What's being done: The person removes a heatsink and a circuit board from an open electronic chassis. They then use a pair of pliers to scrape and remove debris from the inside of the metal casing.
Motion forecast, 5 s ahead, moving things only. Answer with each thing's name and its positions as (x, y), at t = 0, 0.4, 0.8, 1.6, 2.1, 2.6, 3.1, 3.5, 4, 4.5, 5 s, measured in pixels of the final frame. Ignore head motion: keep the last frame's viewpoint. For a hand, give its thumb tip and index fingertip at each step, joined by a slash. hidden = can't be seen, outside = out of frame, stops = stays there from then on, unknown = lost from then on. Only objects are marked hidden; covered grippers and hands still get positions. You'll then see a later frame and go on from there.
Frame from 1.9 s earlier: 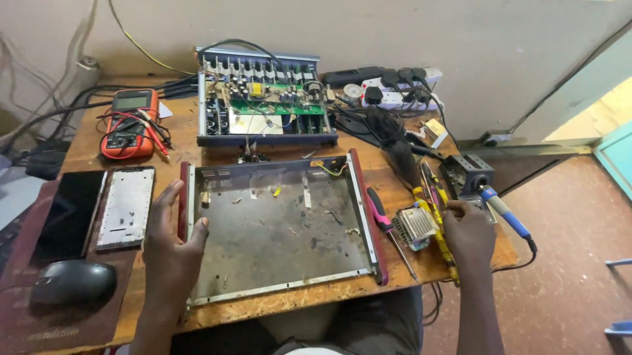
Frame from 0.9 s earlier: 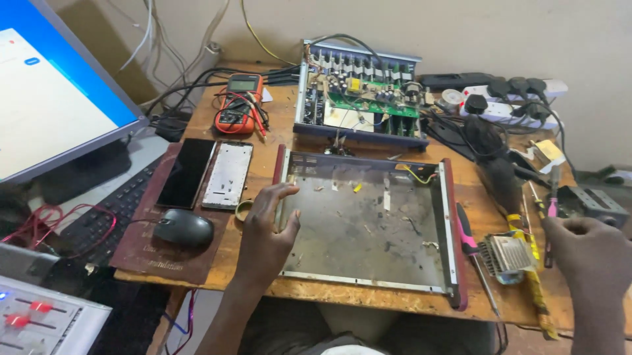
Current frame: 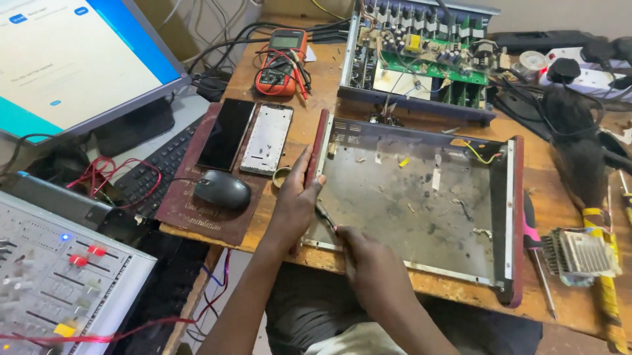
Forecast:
pink and black toothbrush: (338, 233) (340, 223) (338, 215) (329, 222) (336, 179) (341, 184) (354, 173) (347, 164) (347, 167) (335, 179) (360, 187)
right hand: (340, 249)/(336, 233) (347, 239)/(340, 227) (343, 232)/(339, 219) (330, 228)/(327, 228) (338, 190)/(339, 191) (344, 198)/(346, 197) (355, 178)/(356, 173) (349, 168)/(349, 165) (349, 173)/(345, 170) (341, 180)/(338, 178) (364, 199)/(360, 192)

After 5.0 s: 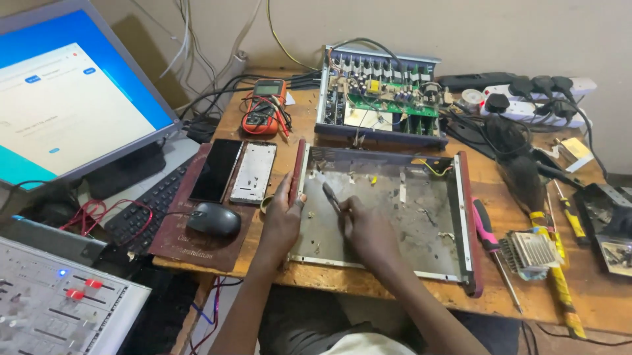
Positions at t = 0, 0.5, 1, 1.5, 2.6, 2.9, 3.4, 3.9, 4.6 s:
pink and black toothbrush: (339, 209) (331, 203) (339, 192) (328, 191) (365, 212) (377, 228) stops
black-handled long-nose pliers: (555, 170) (555, 170) (555, 170) (555, 170) (555, 170) (555, 170) (555, 170) (542, 153) (583, 125)
left hand: (303, 195)/(294, 173) (305, 196)/(294, 174) (304, 196)/(294, 172) (304, 197)/(294, 173) (305, 196)/(290, 166) (343, 205)/(341, 176) (373, 231)/(378, 212) (439, 266)/(450, 254) (428, 252)/(436, 232)
right hand: (342, 217)/(338, 212) (334, 203)/(329, 202) (340, 198)/(336, 195) (331, 196)/(329, 192) (368, 217)/(365, 206) (415, 228)/(413, 206) (592, 191)/(584, 178) (549, 171)/(555, 157) (568, 119)/(589, 117)

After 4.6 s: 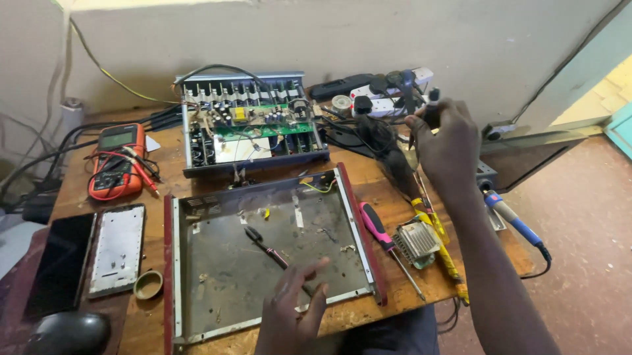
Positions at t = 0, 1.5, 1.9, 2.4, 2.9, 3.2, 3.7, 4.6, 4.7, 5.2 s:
black-handled long-nose pliers: (419, 123) (242, 208) (240, 215) (237, 218) (231, 230) (233, 225) (239, 229) (243, 220) (245, 216) (236, 227)
left hand: (324, 288)/(326, 262) (225, 267)/(198, 241) (244, 274)/(223, 248) (242, 277)/(220, 249) (244, 281)/(219, 250) (247, 282)/(219, 249) (254, 279)/(220, 248) stops
right hand: (408, 119)/(422, 115) (266, 203)/(267, 202) (262, 208)/(261, 202) (255, 215)/(253, 209) (245, 237)/(248, 226) (251, 231)/(248, 239) (259, 241)/(257, 238) (265, 222)/(258, 212) (265, 221)/(259, 207) (250, 236)/(256, 231)

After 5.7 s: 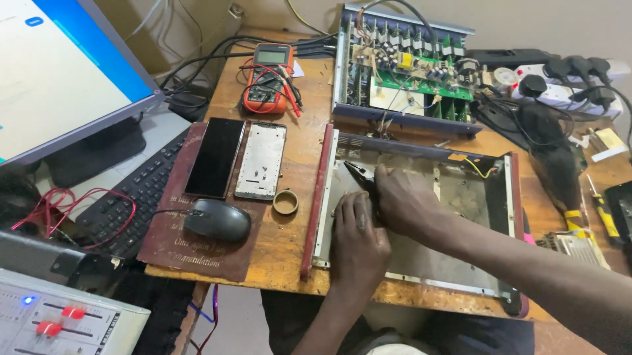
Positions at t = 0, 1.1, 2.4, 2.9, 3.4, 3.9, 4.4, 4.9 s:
black-handled long-nose pliers: (367, 182) (364, 182) (381, 182) (380, 187) (399, 195) (414, 203) (413, 201) (417, 205)
metal casing with red sides: (415, 214) (418, 220) (416, 229) (414, 228) (413, 220) (387, 214) (377, 211) (382, 208)
left hand: (374, 230)/(365, 192) (362, 223)/(359, 197) (370, 227)/(356, 198) (370, 227)/(357, 199) (362, 198)/(359, 172) (339, 153)/(330, 140) (338, 155)/(330, 160) (344, 160)/(340, 166)
right hand: (373, 190)/(384, 188) (372, 199)/(382, 199) (381, 194)/(394, 191) (389, 202)/(396, 180) (409, 216)/(416, 203) (430, 215)/(433, 206) (431, 216)/(436, 207) (429, 223)/(427, 198)

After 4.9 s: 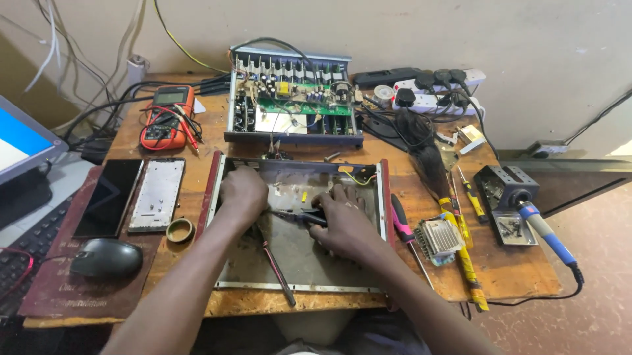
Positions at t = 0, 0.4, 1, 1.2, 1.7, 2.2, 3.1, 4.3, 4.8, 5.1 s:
pink and black toothbrush: (271, 256) (271, 256) (271, 256) (271, 256) (271, 256) (278, 243) (264, 252) (218, 224) (231, 205) (230, 210)
black-handled long-nose pliers: (306, 216) (309, 211) (389, 168) (384, 159) (379, 161) (402, 187) stops
left hand: (255, 185)/(252, 190) (257, 184)/(256, 189) (210, 235)/(216, 203) (207, 231)/(207, 198) (204, 249)/(212, 202) (206, 244)/(200, 200) (210, 228)/(198, 200) (209, 208)/(203, 183) stops
right hand: (313, 231)/(315, 208) (313, 225)/(316, 208) (373, 181)/(397, 172) (372, 165)/(387, 164) (393, 177)/(403, 168) (287, 256)/(291, 258) (281, 265)/(272, 259) (221, 222)/(216, 220) (232, 195)/(231, 193) (233, 200)/(230, 200)

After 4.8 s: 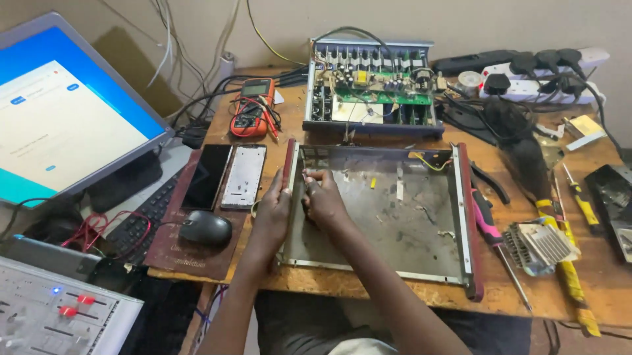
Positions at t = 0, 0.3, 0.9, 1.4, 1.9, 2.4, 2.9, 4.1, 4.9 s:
pink and black toothbrush: (306, 187) (304, 192) (300, 192) (312, 193) (316, 193) (317, 192) (312, 198) (340, 183) (347, 170)
right hand: (308, 178)/(306, 177) (308, 183)/(304, 183) (299, 214)/(303, 201) (313, 208)/(318, 204) (314, 194)/(315, 192) (318, 200)/(321, 197) (312, 206)/(317, 204) (339, 189)/(344, 185) (356, 180)/(359, 170)

